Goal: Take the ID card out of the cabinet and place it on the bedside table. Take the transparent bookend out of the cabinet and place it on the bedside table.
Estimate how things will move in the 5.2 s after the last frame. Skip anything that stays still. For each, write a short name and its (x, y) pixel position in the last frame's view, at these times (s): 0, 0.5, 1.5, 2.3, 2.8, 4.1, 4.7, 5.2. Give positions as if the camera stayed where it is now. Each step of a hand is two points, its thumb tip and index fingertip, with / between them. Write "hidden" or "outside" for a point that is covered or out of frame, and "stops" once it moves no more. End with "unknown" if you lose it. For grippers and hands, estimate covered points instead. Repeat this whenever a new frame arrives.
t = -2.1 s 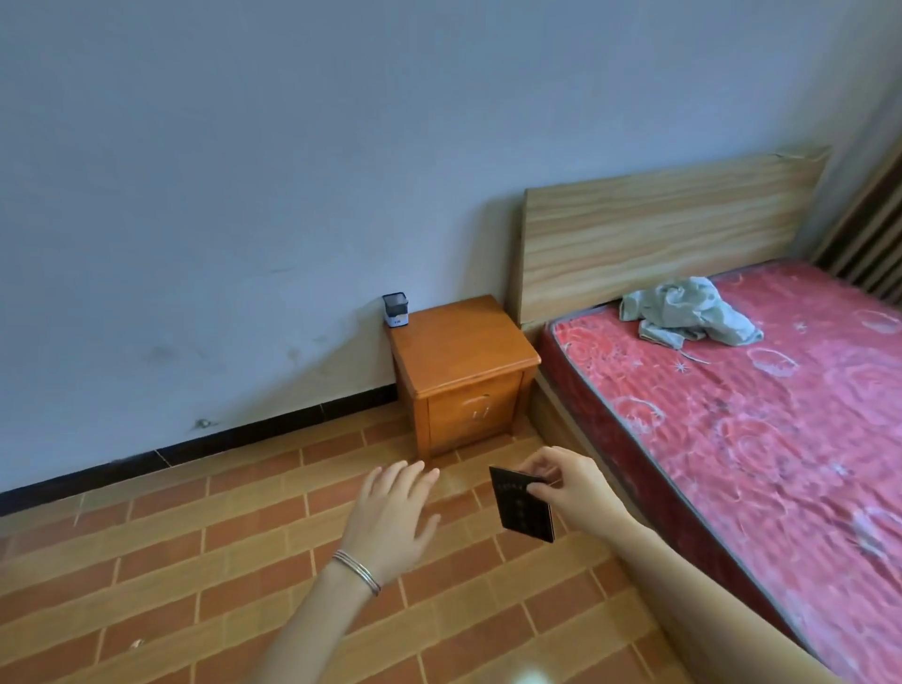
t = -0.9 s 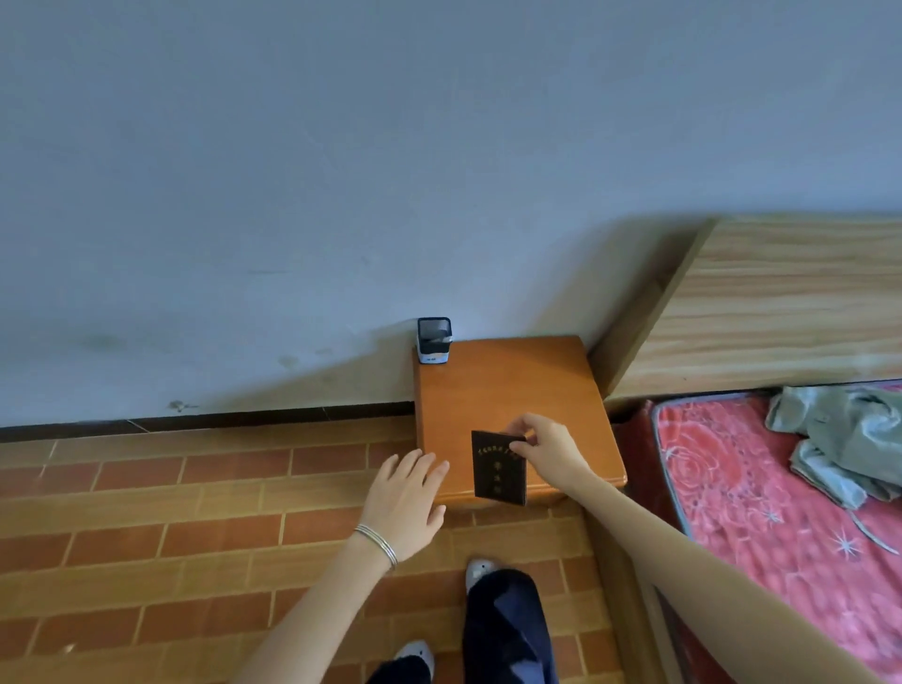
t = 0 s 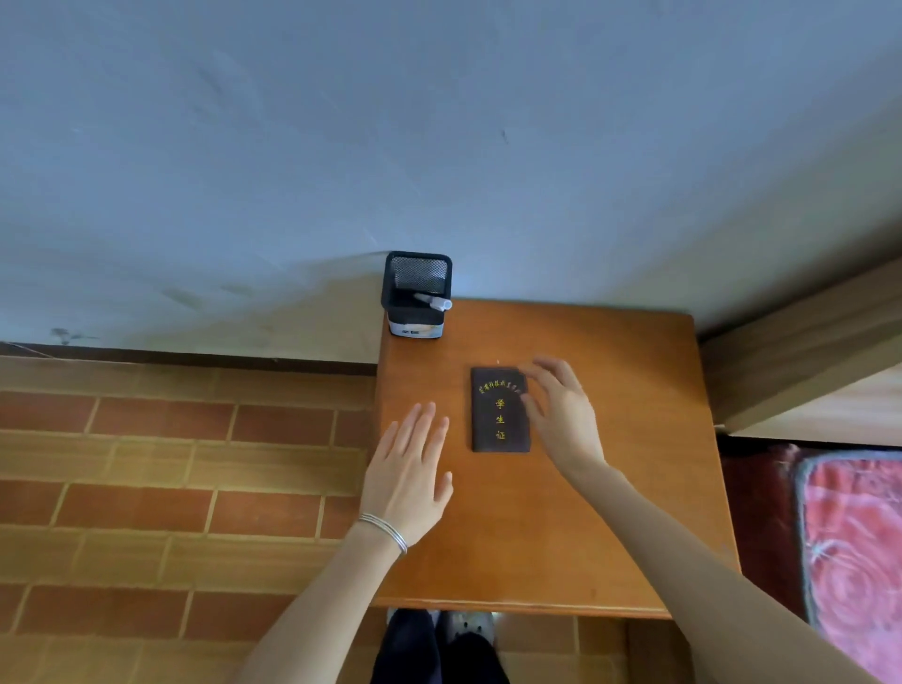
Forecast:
dark brown student ID card: (500, 409) (485, 370) (467, 325) (513, 311) (513, 311) hidden hidden hidden
left hand: (450, 484)/(439, 430) (455, 445)/(435, 401) (453, 448)/(437, 400) (547, 413)/(526, 371) unknown
right hand: (528, 397)/(520, 371) (495, 412)/(483, 384) (473, 364)/(464, 339) (733, 369)/(706, 314) unknown

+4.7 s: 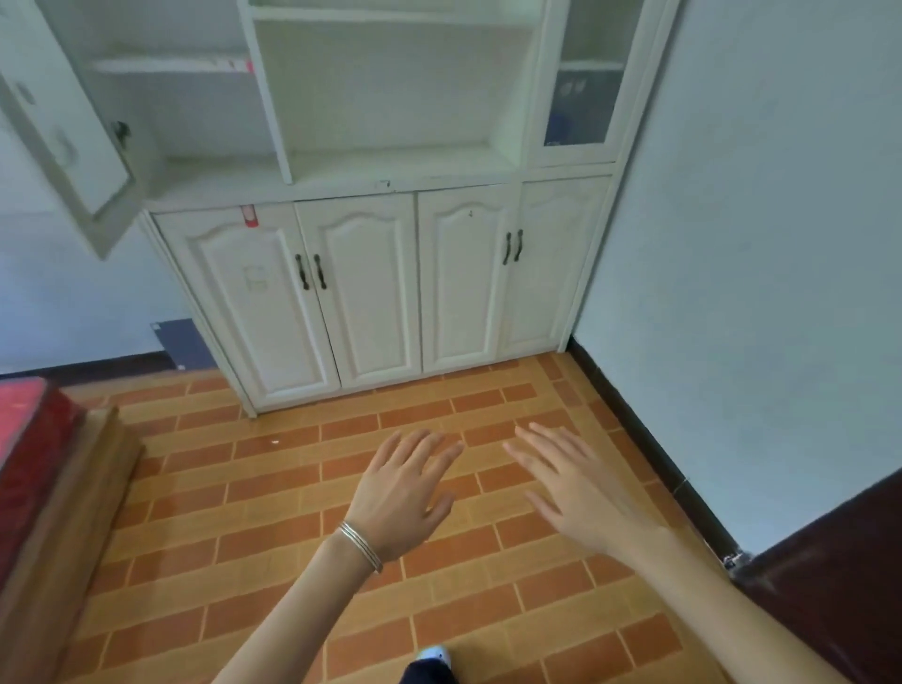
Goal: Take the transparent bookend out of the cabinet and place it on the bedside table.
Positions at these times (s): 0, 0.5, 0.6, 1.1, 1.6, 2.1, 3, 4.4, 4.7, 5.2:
white glass cabinet door with stickers: (592, 63) (592, 63) (592, 63) (592, 63) (592, 63) (592, 63) outside outside outside outside
left hand: (454, 494)/(454, 454) (484, 308)/(486, 290) (492, 299)/(495, 283) (541, 208)/(538, 198) (532, 149)/(527, 140) (519, 65)/(517, 52) (511, 50)/(525, 16) (564, 90)/(578, 61) (586, 105)/(602, 77) (595, 108)/(609, 79)
right hand: (523, 486)/(507, 442) (528, 305)/(524, 287) (530, 299)/(526, 284) (575, 204)/(567, 194) (570, 149)/(566, 141) (549, 81)/(547, 67) (540, 55)/(542, 45) (629, 61)/(637, 66) (685, 63)/(688, 58) (711, 69)/(717, 70)

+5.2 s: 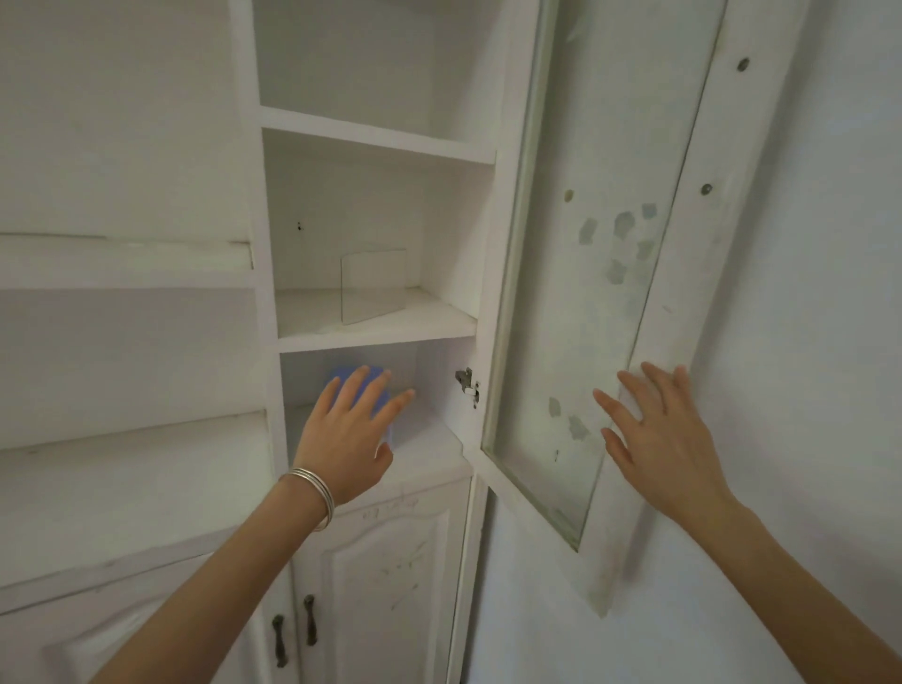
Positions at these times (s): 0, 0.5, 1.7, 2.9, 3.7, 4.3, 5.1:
white glass cabinet door with stickers: (617, 254) (625, 278) (625, 278) (625, 278) hidden hidden hidden
transparent bookend: (372, 286) (372, 286) (403, 285) (202, 671) hidden hidden hidden
left hand: (373, 458)/(397, 399) (303, 393)/(325, 343) (300, 344)/(318, 322) outside unknown
right hand: (605, 414)/(614, 396) (437, 359)/(431, 339) (413, 282)/(413, 254) (211, 634)/(190, 630) unknown

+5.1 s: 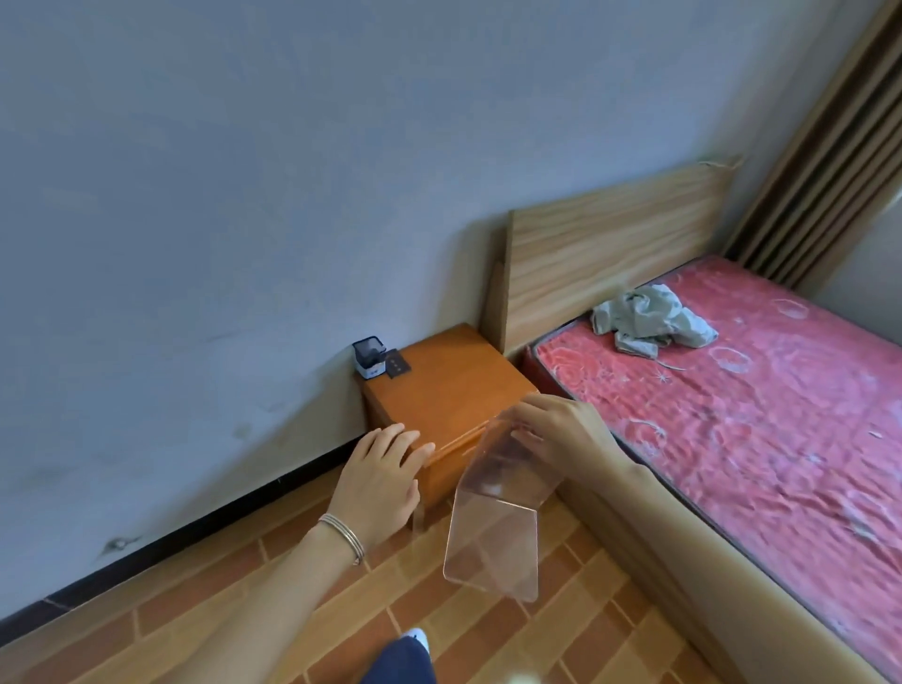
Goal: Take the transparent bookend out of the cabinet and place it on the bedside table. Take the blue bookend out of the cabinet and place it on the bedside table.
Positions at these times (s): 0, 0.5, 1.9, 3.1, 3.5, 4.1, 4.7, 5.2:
transparent bookend: (498, 505) (458, 360) (453, 349) (420, 344) (414, 341) stops
left hand: (408, 494)/(423, 456) (411, 393)/(411, 367) (436, 412)/(427, 394) (414, 383)/(403, 373) (415, 384)/(404, 374) (419, 383)/(404, 369) (475, 300)/(469, 302) (577, 309)/(588, 309)
right hand: (515, 428)/(503, 420) (469, 330)/(462, 319) (449, 334)/(441, 328) (425, 367)/(417, 363) (415, 363)/(407, 360) (410, 354)/(404, 352) (497, 289)/(495, 289) (598, 340)/(614, 326)

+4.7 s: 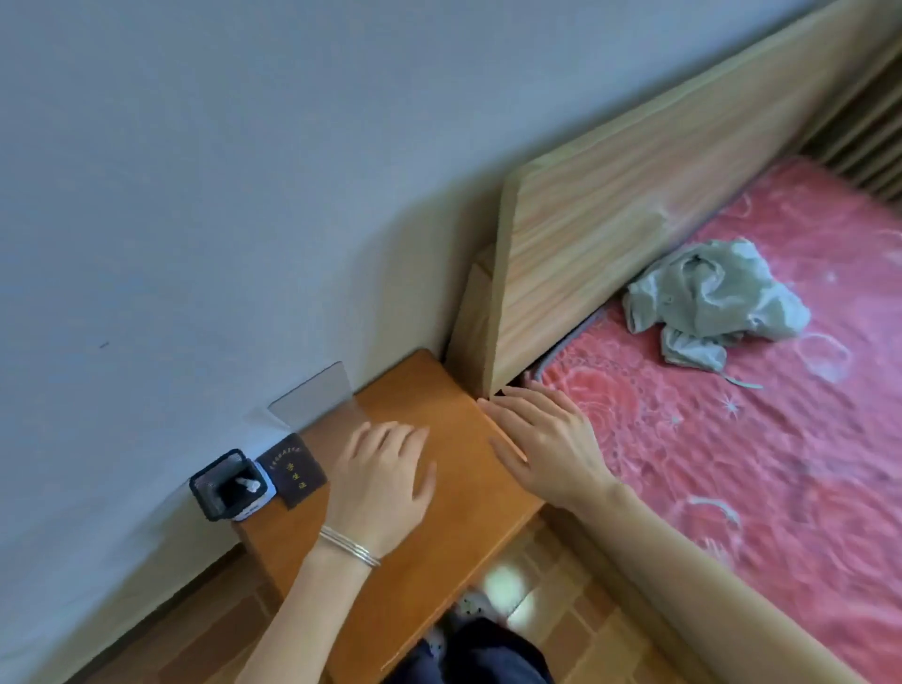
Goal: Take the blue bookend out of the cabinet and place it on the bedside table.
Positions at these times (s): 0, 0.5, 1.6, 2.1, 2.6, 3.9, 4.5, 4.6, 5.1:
left hand: (433, 465)/(422, 442) outside/(784, 626) unknown
right hand: (488, 431)/(483, 410) outside unknown

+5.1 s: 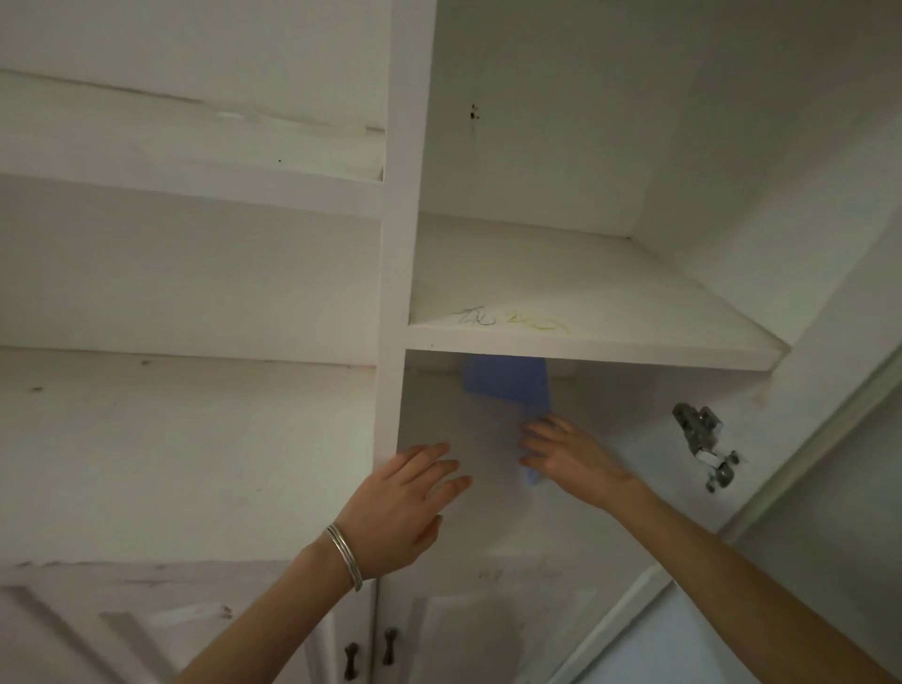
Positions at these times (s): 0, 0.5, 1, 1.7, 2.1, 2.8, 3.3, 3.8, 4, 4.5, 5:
blue bookend: (516, 395) (539, 394) (421, 667) hidden hidden hidden hidden hidden hidden hidden hidden
left hand: (434, 520)/(464, 481) (412, 557)/(439, 512) outside unknown
right hand: (534, 456)/(537, 464) (522, 451)/(504, 454) outside/(412, 659) unknown

